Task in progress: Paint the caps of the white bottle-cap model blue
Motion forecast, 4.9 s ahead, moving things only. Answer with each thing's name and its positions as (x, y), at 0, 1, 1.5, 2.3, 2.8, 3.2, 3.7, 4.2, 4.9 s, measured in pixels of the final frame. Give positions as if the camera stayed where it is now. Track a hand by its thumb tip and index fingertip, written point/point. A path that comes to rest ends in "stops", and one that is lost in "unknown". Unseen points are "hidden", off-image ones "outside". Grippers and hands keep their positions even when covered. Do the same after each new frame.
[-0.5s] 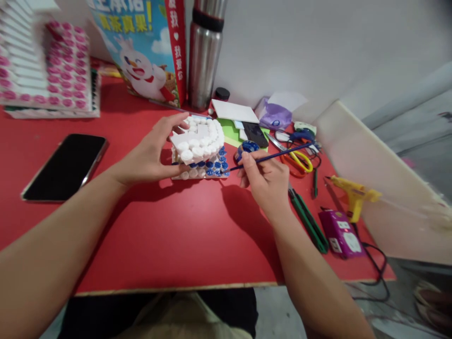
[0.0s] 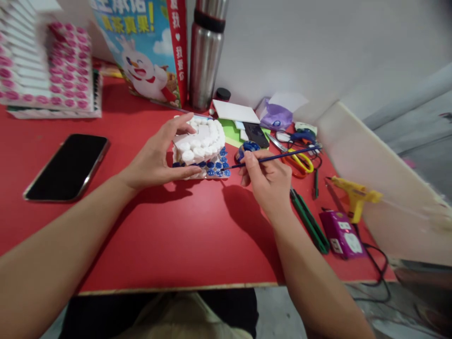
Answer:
blue paintbrush: (273, 157) (269, 160) (290, 154) (299, 133) (289, 138) (299, 137) (302, 147) (287, 142) (303, 147)
left hand: (199, 172)/(195, 115) (198, 166)/(190, 124) (198, 166)/(190, 121) (197, 165)/(191, 117) (196, 163)/(187, 118) (196, 164)/(188, 118) (198, 163)/(189, 120) stops
right hand: (245, 153)/(242, 168) (244, 154)/(241, 171) (268, 141)/(259, 158) (280, 125)/(272, 143) (271, 133)/(267, 146) (280, 130)/(273, 146) (295, 124)/(288, 146) (270, 134)/(264, 150) (300, 123)/(289, 146)

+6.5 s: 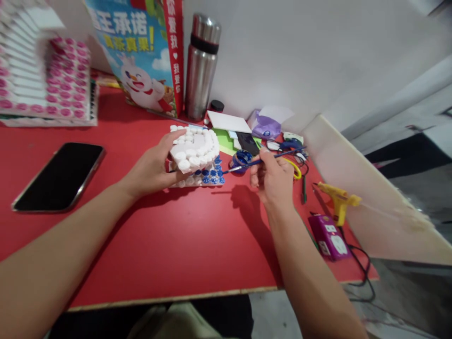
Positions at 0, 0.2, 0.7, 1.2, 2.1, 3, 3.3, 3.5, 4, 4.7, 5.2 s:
right hand: (259, 139)/(253, 160) (250, 152)/(243, 167) (247, 152)/(241, 167) (245, 152)/(241, 167) (248, 152)/(245, 169) (246, 152)/(242, 168) (244, 153)/(240, 169) (245, 153)/(241, 169) (244, 155)/(241, 170) stops

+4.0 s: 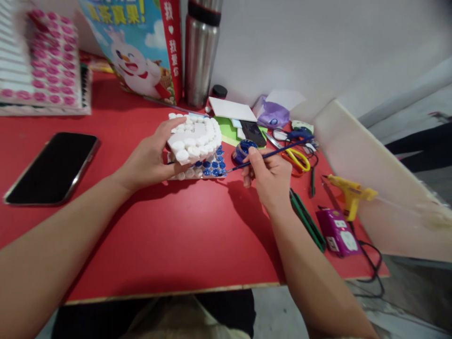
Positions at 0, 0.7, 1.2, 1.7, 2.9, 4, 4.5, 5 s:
blue paintbrush: (268, 155) (267, 156) (267, 156) (267, 155) (263, 158) (258, 159) stops
right hand: (249, 146)/(245, 162) (246, 145)/(243, 162) (245, 146)/(242, 163) (245, 145)/(242, 164) (240, 149)/(236, 166) (232, 153)/(229, 172) (233, 151)/(230, 166) (231, 153)/(226, 165)

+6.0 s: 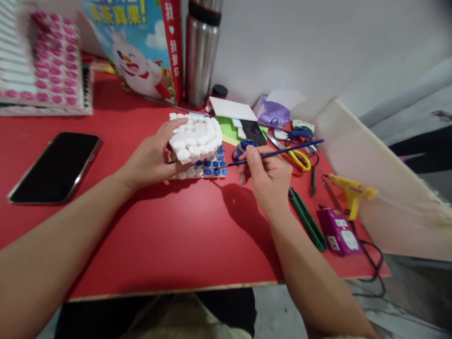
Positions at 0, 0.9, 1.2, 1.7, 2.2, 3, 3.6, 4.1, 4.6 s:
blue paintbrush: (273, 153) (265, 156) (275, 154) (273, 154) (270, 156) (269, 157) (251, 164) stops
right hand: (247, 145)/(242, 164) (242, 149)/(239, 167) (250, 146)/(246, 164) (250, 146)/(245, 162) (246, 148)/(240, 166) (242, 151)/(238, 169) (224, 159)/(218, 175) (220, 161)/(216, 173) (224, 159)/(218, 169)

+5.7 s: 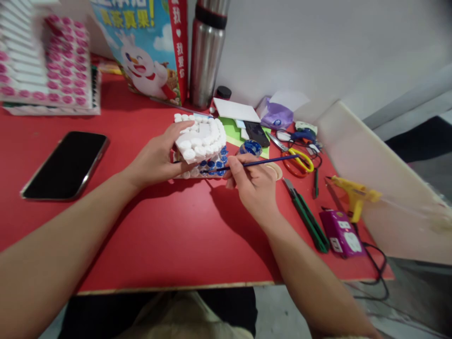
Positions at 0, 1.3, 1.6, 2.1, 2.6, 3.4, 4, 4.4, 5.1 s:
right hand: (231, 157)/(226, 172) (227, 154)/(222, 166) (227, 153)/(223, 164) (225, 154)/(222, 165) (222, 155)/(219, 165) (228, 152)/(224, 165) (228, 152)/(225, 168) (225, 153)/(224, 168) (224, 154)/(223, 167)

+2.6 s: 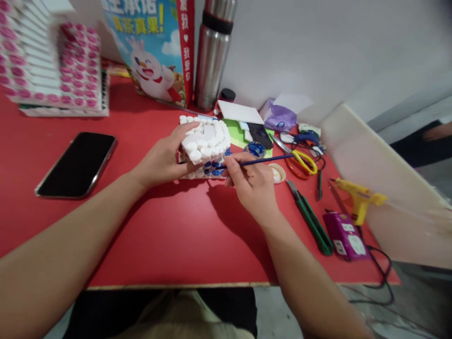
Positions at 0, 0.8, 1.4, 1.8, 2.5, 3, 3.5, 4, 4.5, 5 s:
blue paintbrush: (254, 162) (260, 159) (260, 159) (256, 160) (262, 161) (261, 161) (266, 160) (261, 160) (259, 162) (255, 162)

